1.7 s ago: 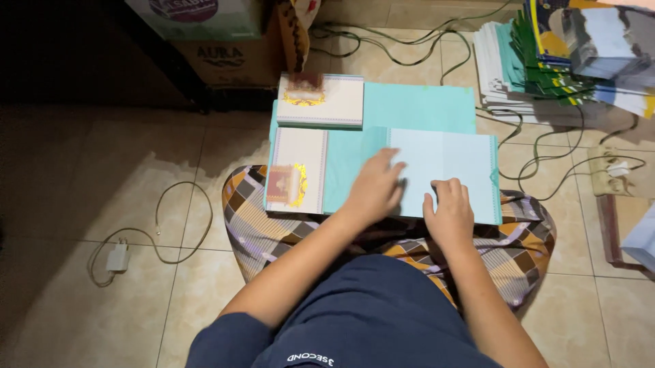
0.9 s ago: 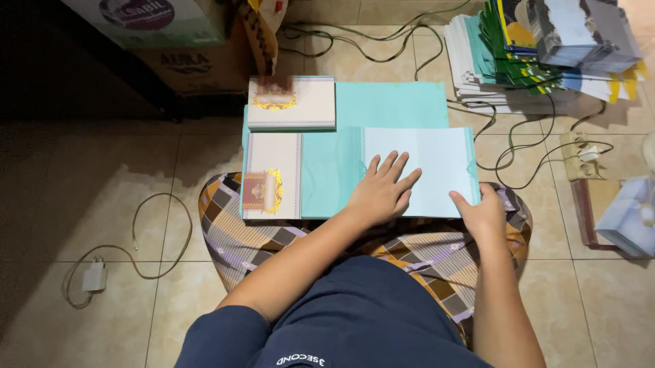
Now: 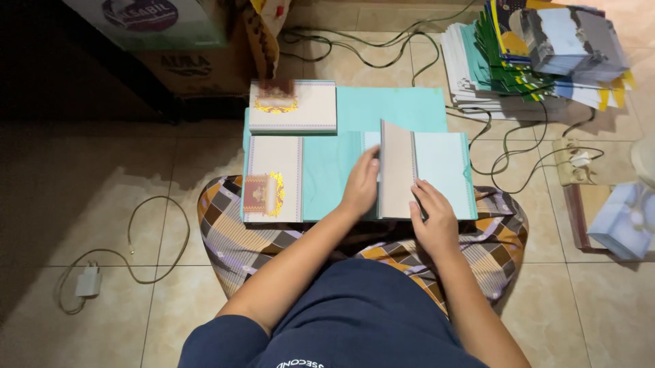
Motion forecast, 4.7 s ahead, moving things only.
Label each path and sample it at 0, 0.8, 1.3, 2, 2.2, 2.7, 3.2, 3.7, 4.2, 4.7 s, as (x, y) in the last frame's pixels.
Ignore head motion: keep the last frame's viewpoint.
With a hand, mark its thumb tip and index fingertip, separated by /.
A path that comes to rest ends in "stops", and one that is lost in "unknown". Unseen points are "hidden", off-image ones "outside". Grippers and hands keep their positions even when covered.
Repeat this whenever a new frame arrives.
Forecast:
teal and cream invitation card: (397, 172) (386, 174) stops
left hand: (379, 163)/(383, 148) (392, 180)/(391, 155) (389, 181)/(385, 153) (389, 181)/(381, 151) (388, 180)/(380, 151) (389, 181)/(381, 151) (388, 179)/(379, 150) (412, 161)/(416, 139) (392, 203)/(399, 179) (388, 202)/(392, 176)
right hand: (410, 202)/(411, 186) (412, 180)/(408, 156) (405, 187)/(410, 164) (399, 189)/(407, 163) (396, 161)/(405, 136) (400, 195)/(409, 168) (398, 170)/(410, 146) (404, 207)/(414, 181) (400, 211)/(418, 190) (409, 203)/(406, 198)

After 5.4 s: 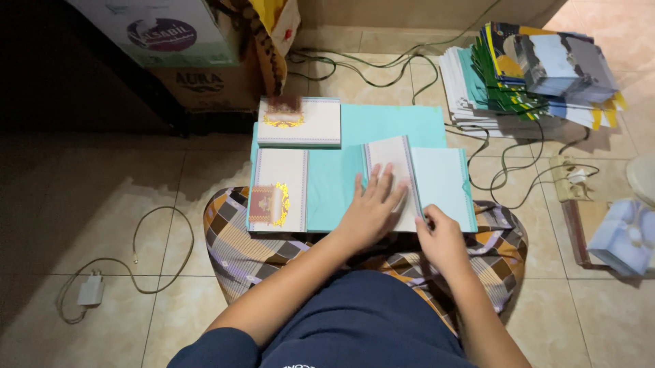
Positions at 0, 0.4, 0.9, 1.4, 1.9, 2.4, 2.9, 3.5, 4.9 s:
teal and cream invitation card: (389, 184) (420, 168) (376, 194) stops
left hand: (394, 212)/(409, 183) (379, 179)/(383, 171) (389, 189)/(396, 166) (388, 192)/(390, 172) (384, 191)/(385, 166) (387, 192)/(388, 165) (390, 188)/(393, 163) (392, 188)/(393, 162) (387, 204)/(391, 176)
right hand: (419, 220)/(419, 220) (442, 194)/(485, 173) (404, 207)/(404, 189) (402, 202)/(388, 180) (406, 229)/(394, 202) (398, 184)/(390, 160) (404, 218)/(397, 194) (404, 216)/(397, 191) (400, 188)/(393, 166)

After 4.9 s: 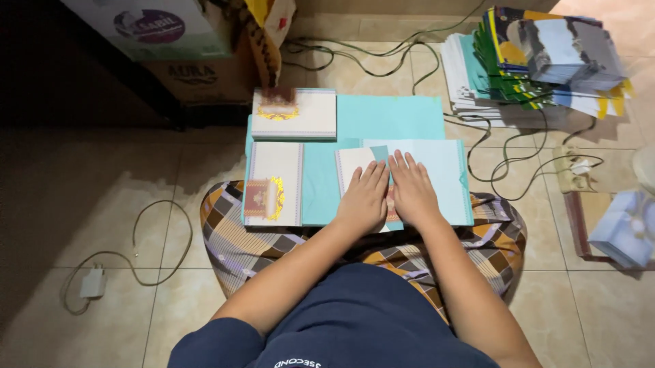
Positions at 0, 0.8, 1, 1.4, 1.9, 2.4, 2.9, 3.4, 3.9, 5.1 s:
left hand: (383, 199)/(387, 171) (377, 192)/(376, 186) (387, 197)/(389, 184) (389, 197)/(390, 188) (384, 193)/(386, 173) (382, 188)/(377, 161) (380, 182)/(372, 154) (376, 182)/(371, 154) (375, 181)/(369, 153) (384, 171)/(380, 146)
right hand: (396, 183)/(390, 161) (399, 220)/(407, 185) (411, 209)/(417, 180) (409, 207)/(409, 181) (391, 203)/(383, 191) (390, 193)/(384, 170) (390, 191)/(384, 168) (395, 211)/(387, 185) (383, 162)/(377, 142) (395, 215)/(393, 190)

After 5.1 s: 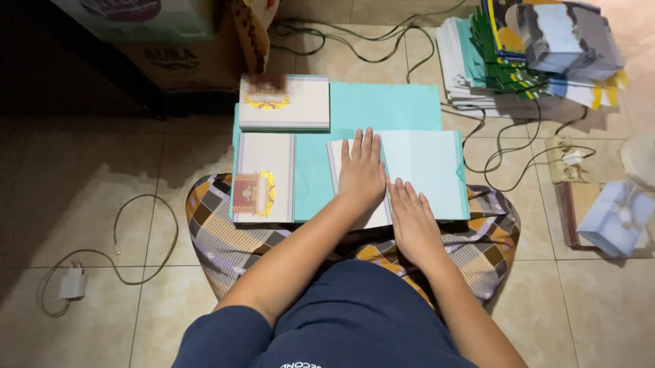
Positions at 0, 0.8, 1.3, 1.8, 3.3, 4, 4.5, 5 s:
teal and cream invitation card: (359, 184) (360, 183) (361, 182) (362, 181) (281, 178) (268, 179) stops
left hand: (382, 165)/(378, 139) (378, 189)/(370, 158) (380, 188)/(372, 157) (383, 181)/(375, 152) (261, 201)/(244, 167) (276, 182)/(240, 160) (401, 182)/(408, 156) (411, 198)/(419, 168)
right hand: (393, 211)/(391, 185) (391, 211)/(383, 187) (386, 181)/(380, 157) (388, 174)/(384, 151) (401, 188)/(396, 175) (399, 189)/(396, 173) (406, 192)/(405, 179) (430, 202)/(472, 187)

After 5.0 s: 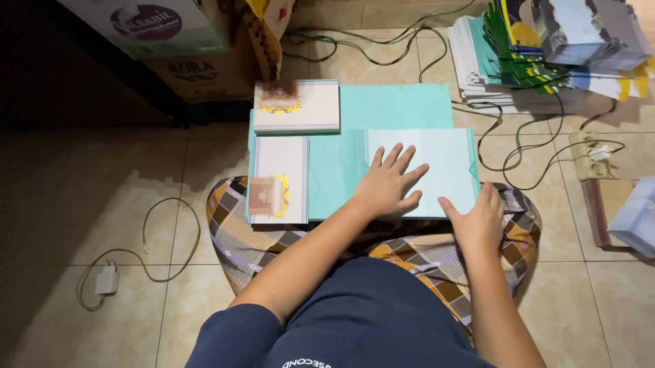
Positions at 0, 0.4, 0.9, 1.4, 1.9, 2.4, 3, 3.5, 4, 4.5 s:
teal and cream invitation card: (418, 173) (418, 171) (406, 171) (407, 167) (392, 172) stops
left hand: (420, 194)/(427, 165) (420, 191)/(422, 164) (410, 167)/(414, 171) (409, 167)/(409, 164) (383, 155)/(368, 123) (401, 171)/(404, 147) (404, 159)/(412, 134) (404, 157)/(406, 131) stops
right hand: (439, 198)/(483, 182) (453, 195)/(463, 173) (412, 212)/(416, 189) (399, 213)/(405, 188) (416, 207)/(420, 181) (424, 211)/(417, 185) (425, 203)/(418, 177) (420, 158)/(414, 134) (421, 170)/(417, 147) (421, 194)/(413, 171)

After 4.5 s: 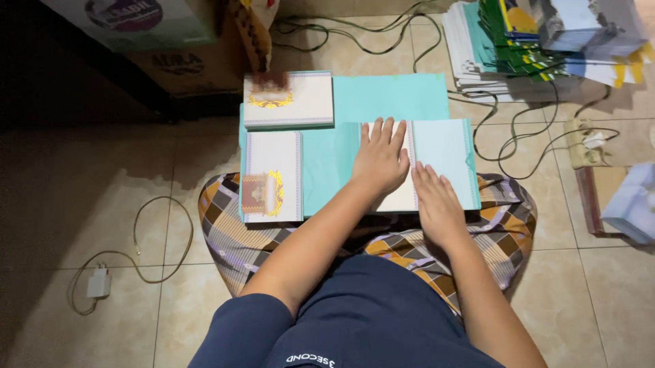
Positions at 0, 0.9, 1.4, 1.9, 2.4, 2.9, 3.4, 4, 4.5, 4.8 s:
left hand: (405, 152)/(402, 123) (405, 151)/(403, 125) (404, 151)/(401, 124) (405, 150)/(402, 124) (405, 150)/(403, 124) (404, 149)/(401, 124) (406, 145)/(412, 121) (402, 157)/(402, 132) (400, 161)/(401, 136) (400, 162)/(399, 140)
right hand: (419, 191)/(410, 167) (422, 190)/(416, 165) (416, 154)/(413, 129) (417, 161)/(415, 137) (417, 186)/(411, 162) (413, 140)/(411, 117) (424, 199)/(419, 172) (417, 149)/(413, 125) stops

